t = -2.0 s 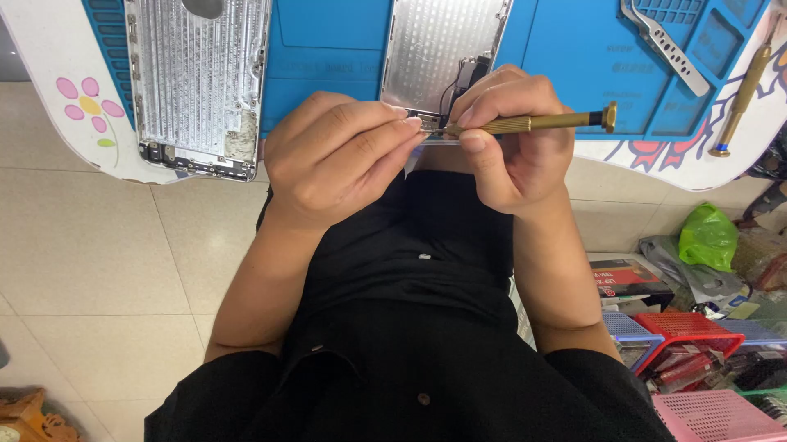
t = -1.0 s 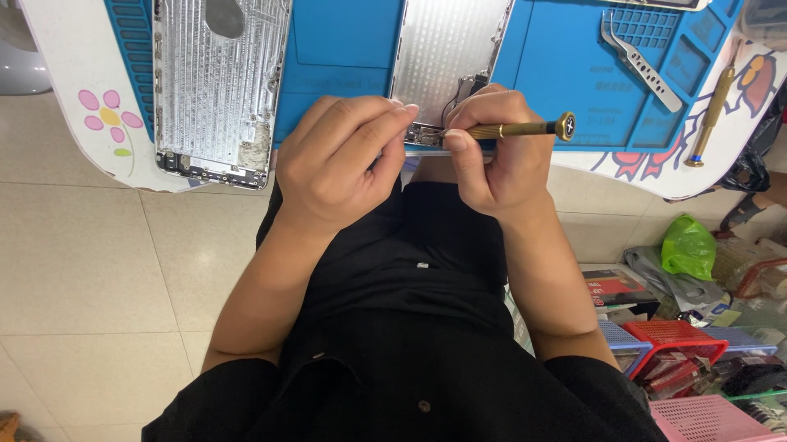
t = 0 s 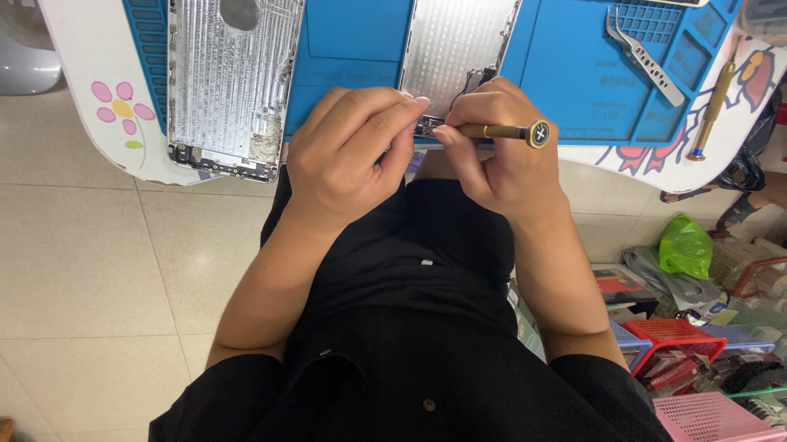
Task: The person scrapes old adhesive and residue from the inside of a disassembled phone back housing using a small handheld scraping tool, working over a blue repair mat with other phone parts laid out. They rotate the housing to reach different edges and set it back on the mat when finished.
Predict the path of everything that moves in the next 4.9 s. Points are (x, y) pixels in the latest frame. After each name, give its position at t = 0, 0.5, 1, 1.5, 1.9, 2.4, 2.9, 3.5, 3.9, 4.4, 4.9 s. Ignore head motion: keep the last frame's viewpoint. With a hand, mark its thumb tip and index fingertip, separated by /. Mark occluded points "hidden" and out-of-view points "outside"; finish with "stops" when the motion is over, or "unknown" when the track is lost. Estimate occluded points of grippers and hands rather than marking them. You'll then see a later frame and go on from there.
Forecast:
gold precision screwdriver with black cap: (492, 130) (462, 125) (448, 124) (445, 134) (443, 141) (430, 137) (467, 126) (511, 113) (539, 105) (523, 105) (519, 93)
left hand: (407, 110)/(421, 98) (446, 138)/(427, 122) (443, 131)/(434, 112) (434, 163)/(426, 98) (420, 144)/(410, 85) (422, 142)/(409, 90) (418, 144)/(412, 93) (432, 144)/(420, 97) (437, 149)/(421, 94) (432, 140)/(424, 101) (431, 137)/(431, 90)
right hand: (435, 123)/(458, 118) (429, 128)/(444, 112) (438, 178)/(470, 69) (426, 169)/(443, 139) (455, 165)/(482, 164) (455, 164)/(467, 166) (435, 162)/(451, 130) (465, 148)/(488, 142) (550, 89)/(548, 98) (531, 97)/(537, 103) (514, 82)/(515, 83)

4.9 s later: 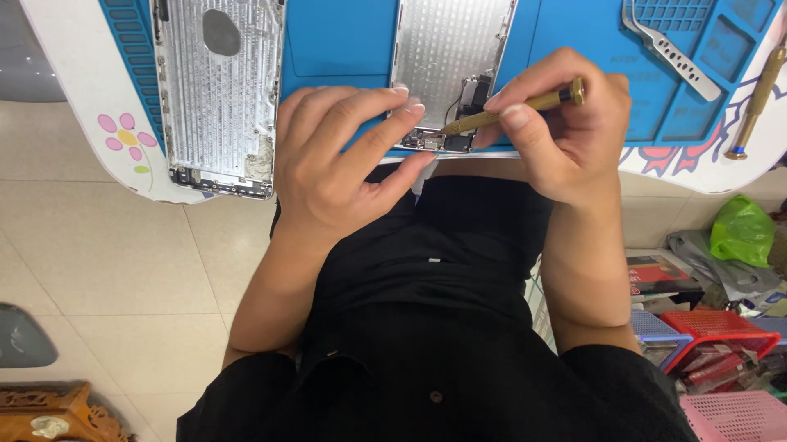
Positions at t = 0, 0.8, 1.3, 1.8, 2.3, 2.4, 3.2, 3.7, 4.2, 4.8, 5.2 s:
gold precision screwdriver with black cap: (514, 110) (525, 107) (536, 95) (548, 91) (508, 114) (510, 119) (524, 116) (518, 116) (520, 118) (527, 105) (518, 96)
worn ribbed silver phone housing: (221, 83) (221, 83) (207, 90) (219, 119) (225, 109) stops
left hand: (421, 154)/(416, 109) (430, 159)/(414, 121) (250, 150)/(119, 75) (263, 170)/(166, 122) (244, 6)/outside outside unknown
right hand: (507, 100)/(510, 99) (533, 94)/(526, 94) (560, 79)/(549, 86) (577, 75)/(567, 74) (522, 112)/(518, 104) (522, 120)/(517, 111) (536, 118)/(529, 108) (532, 117)/(529, 105) (530, 119)/(524, 108) (541, 105)/(534, 95) (530, 96)/(527, 88)

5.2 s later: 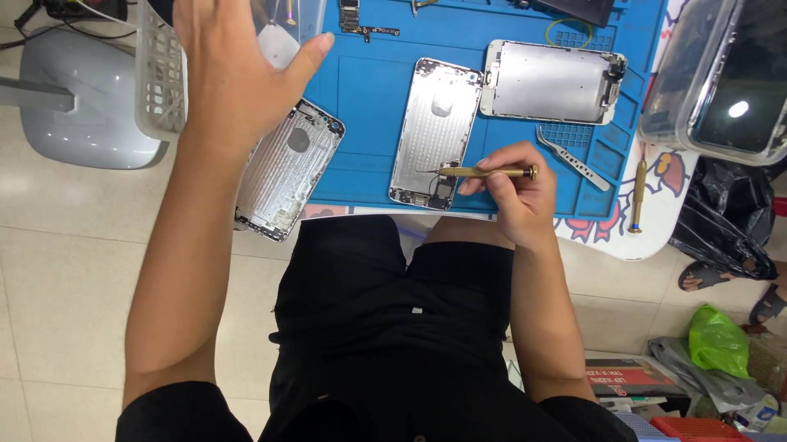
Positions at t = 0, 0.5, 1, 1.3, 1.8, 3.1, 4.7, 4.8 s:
gold precision screwdriver with black cap: (484, 172) (491, 172) (498, 173) (495, 171) (503, 172) (516, 169) (535, 138) (539, 138)
clear plastic box of tools: (280, 17) (243, 18) stops
left hand: (320, 49)/outside (442, 185)/(439, 153) (435, 163)/(433, 147) (440, 163)/(438, 145) (445, 161)/(428, 144) (439, 118)/(424, 103) (405, 22)/(384, 30) unknown
right hand: (492, 172)/(490, 167) (501, 171)/(495, 164) (509, 172)/(501, 168) (508, 171)/(499, 168) (518, 175)/(506, 173) (530, 176)/(522, 169) (552, 141)/(543, 132) (556, 146)/(544, 133)

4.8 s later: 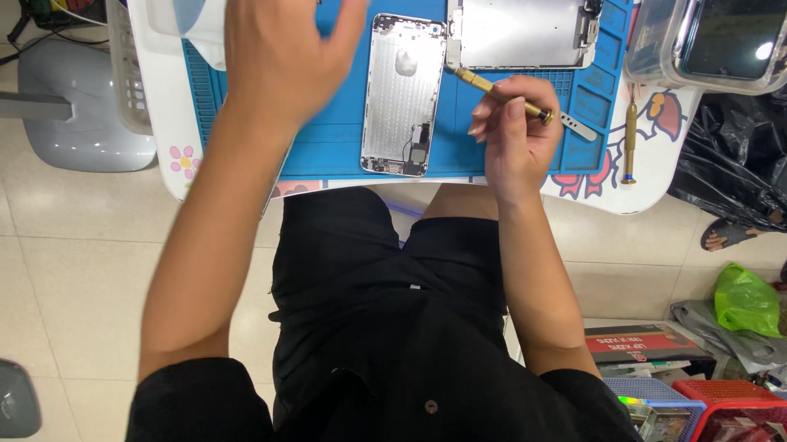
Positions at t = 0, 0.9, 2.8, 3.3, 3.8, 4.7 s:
gold precision screwdriver with black cap: (499, 95) (482, 211) hidden (476, 118) (485, 125) (491, 106)
smooth silver phone housing with speaker: (403, 96) (398, 96) (398, 98) (401, 100) (422, 96) (434, 108)
white-framed phone screen assembly: (523, 27) (523, 27) hidden (549, 40) stops
right hand: (517, 101)/(505, 90) (480, 218)/(475, 208) unknown

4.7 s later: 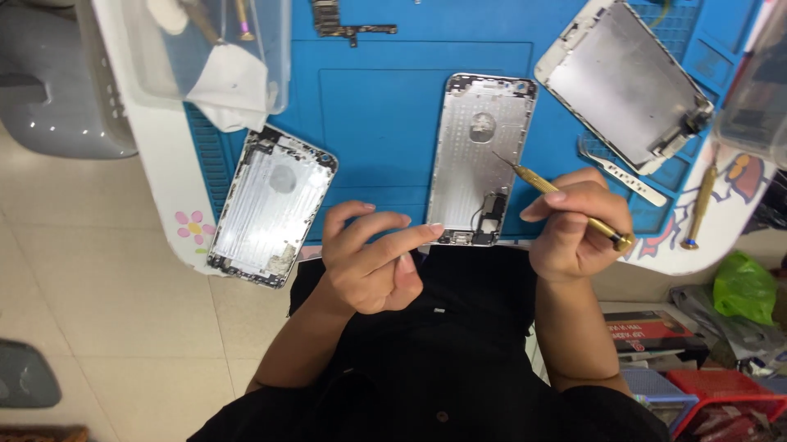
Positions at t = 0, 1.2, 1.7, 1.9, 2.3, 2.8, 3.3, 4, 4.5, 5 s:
gold precision screwdriver with black cap: (568, 204) (589, 204) (626, 201) (620, 198) (603, 199) (584, 200) (489, 194) (409, 149) (361, 179) (365, 169)
worn ribbed silver phone housing: (273, 206) (275, 214) (323, 237) (341, 238) (376, 231) (381, 215) (385, 225) (388, 218) (386, 225) (389, 234)
left hand: (407, 254)/(413, 250) (300, 290)/(206, 263) (348, 305)/(290, 276) (370, 316)/(330, 293) (376, 309)/(346, 276) (347, 256)/(340, 231) (342, 241)/(332, 209) (347, 227)/(340, 190) (346, 234)/(338, 201) (351, 243)/(342, 212)
right hand: (572, 218)/(558, 200) (632, 199)/(586, 188) (670, 194)/(613, 185) (658, 193)/(604, 181) (628, 198)/(590, 186) (581, 198)/(568, 192) (485, 190)/(476, 180) (380, 147)/(381, 144) (345, 185)/(342, 171) (324, 173)/(392, 159)

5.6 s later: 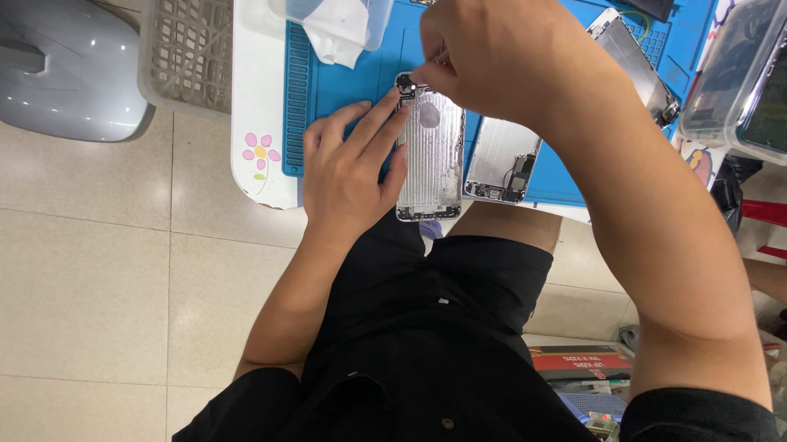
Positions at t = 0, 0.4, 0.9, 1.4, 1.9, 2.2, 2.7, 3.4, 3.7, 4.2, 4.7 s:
gold precision screwdriver with black cap: (440, 61) (442, 60) (451, 55) (449, 59) (492, 45) (527, 39) (526, 49) (539, 38) (543, 35) (489, 59) (484, 55)
worn ribbed silver phone housing: (430, 147) (429, 142) (430, 141) (432, 142) (435, 142) (443, 143) (458, 137) (458, 137) (458, 137) (445, 138) (436, 138)
left hand: (401, 147)/(403, 111) (401, 146)/(400, 109) (402, 144)/(402, 107) (404, 144)/(404, 107) (405, 145)/(407, 110) (415, 145)/(414, 106) (476, 111)/(458, 38) (463, 97)/(445, 42) (440, 117)/(434, 70) (433, 167)/(434, 133) (429, 169)/(429, 135)
right hand: (422, 80)/(453, 61) (431, 70)/(458, 55) (428, 75)/(463, 53) (426, 74)/(434, 51) (477, 59)/(478, 36) (513, 35)/(514, 37) (512, 46)/(519, 49) (528, 31)/(534, 35) (524, 37)/(532, 33) (482, 58)/(483, 54) (473, 52)/(473, 54)

